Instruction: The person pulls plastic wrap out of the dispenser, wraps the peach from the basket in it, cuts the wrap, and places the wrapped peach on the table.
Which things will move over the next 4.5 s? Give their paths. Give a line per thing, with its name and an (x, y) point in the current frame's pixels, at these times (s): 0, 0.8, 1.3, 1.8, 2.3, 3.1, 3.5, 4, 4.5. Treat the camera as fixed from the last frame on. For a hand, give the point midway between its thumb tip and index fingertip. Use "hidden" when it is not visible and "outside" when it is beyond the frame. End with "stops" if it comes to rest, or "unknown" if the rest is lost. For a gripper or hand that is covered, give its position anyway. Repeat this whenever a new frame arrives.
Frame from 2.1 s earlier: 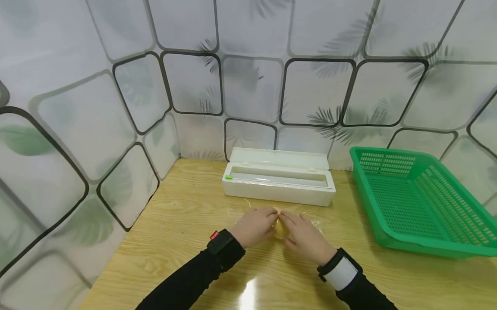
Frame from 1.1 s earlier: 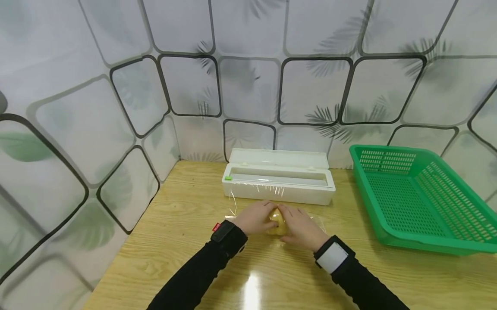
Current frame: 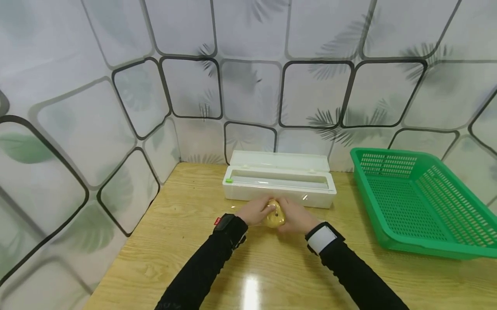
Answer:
left hand: (275, 202) (279, 209) (279, 207) (279, 206) (278, 204) (276, 209) (275, 209) stops

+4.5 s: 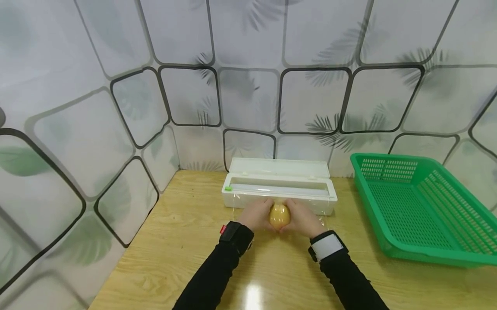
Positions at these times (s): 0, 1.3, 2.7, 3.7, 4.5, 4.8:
clear plastic wrap sheet: (280, 211) (280, 208) (280, 211) (277, 212) (297, 218) (297, 218)
left hand: (274, 220) (277, 218) (266, 211) (240, 206) (228, 199) (231, 190)
right hand: (280, 219) (279, 217) (287, 215) (292, 213) (294, 208) (290, 206)

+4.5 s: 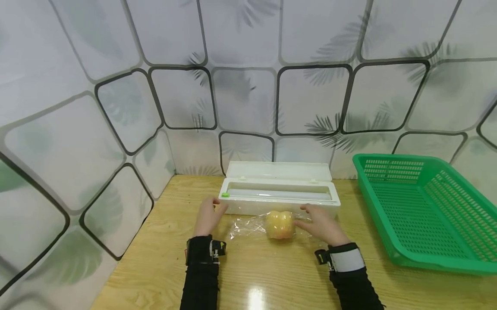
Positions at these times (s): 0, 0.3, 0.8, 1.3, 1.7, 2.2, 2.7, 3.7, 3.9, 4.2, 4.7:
left hand: (224, 205) (228, 195) stops
right hand: (295, 214) (291, 212) (256, 221) (230, 208) (226, 204) (225, 202) (229, 205) (238, 204) (241, 204) (243, 206) (245, 206)

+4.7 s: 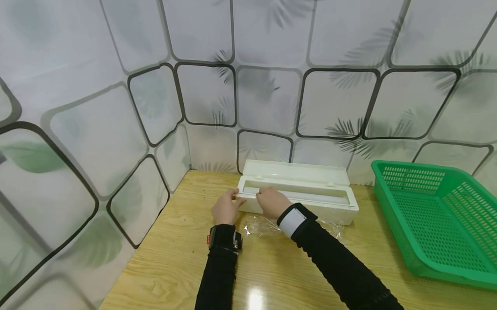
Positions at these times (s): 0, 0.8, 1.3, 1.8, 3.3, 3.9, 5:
right hand: (262, 205) (263, 205) (261, 204) (264, 203) (319, 210) (330, 209) (350, 212)

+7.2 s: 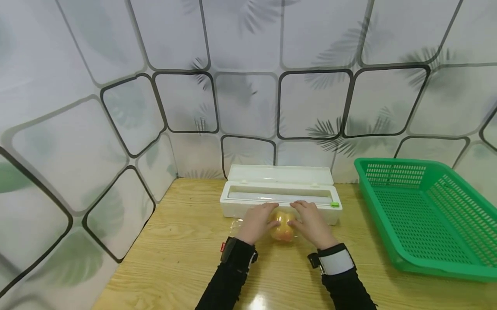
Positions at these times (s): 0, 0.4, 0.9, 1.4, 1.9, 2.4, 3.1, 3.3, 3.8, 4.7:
yellow peach: (283, 226) (282, 229) (284, 235) (284, 235) (288, 218) (295, 198) (283, 198) (272, 191) (248, 181) (251, 182)
clear plastic wrap sheet: (283, 224) (282, 227) (283, 233) (283, 232) (287, 217) (290, 193) (277, 192) (269, 187) (252, 182) (253, 183)
left hand: (279, 214) (280, 222) (280, 233) (283, 233) (285, 222) (282, 206) (281, 198) (271, 193) (241, 180) (243, 181)
right hand: (289, 213) (287, 222) (282, 223) (279, 233) (282, 219) (294, 199) (287, 200) (293, 198) (307, 195) (305, 202)

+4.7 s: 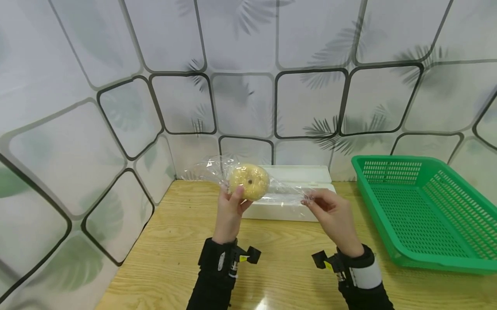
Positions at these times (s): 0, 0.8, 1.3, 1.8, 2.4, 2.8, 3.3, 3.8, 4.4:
yellow peach: (249, 182) (248, 181) (253, 183) (267, 189) (285, 197) (281, 195) (280, 195) (285, 205) (294, 197)
clear plastic wrap sheet: (252, 183) (252, 182) (254, 183) (264, 186) (274, 189) (271, 188) (273, 187) (285, 192) (302, 185)
left hand: (241, 180) (240, 180) (246, 181) (262, 188) (282, 198) (277, 195) (277, 195) (279, 201) (282, 197)
right hand: (304, 200) (302, 195) (305, 197) (304, 202) (300, 203) (293, 204) (296, 204) (285, 203) (293, 197)

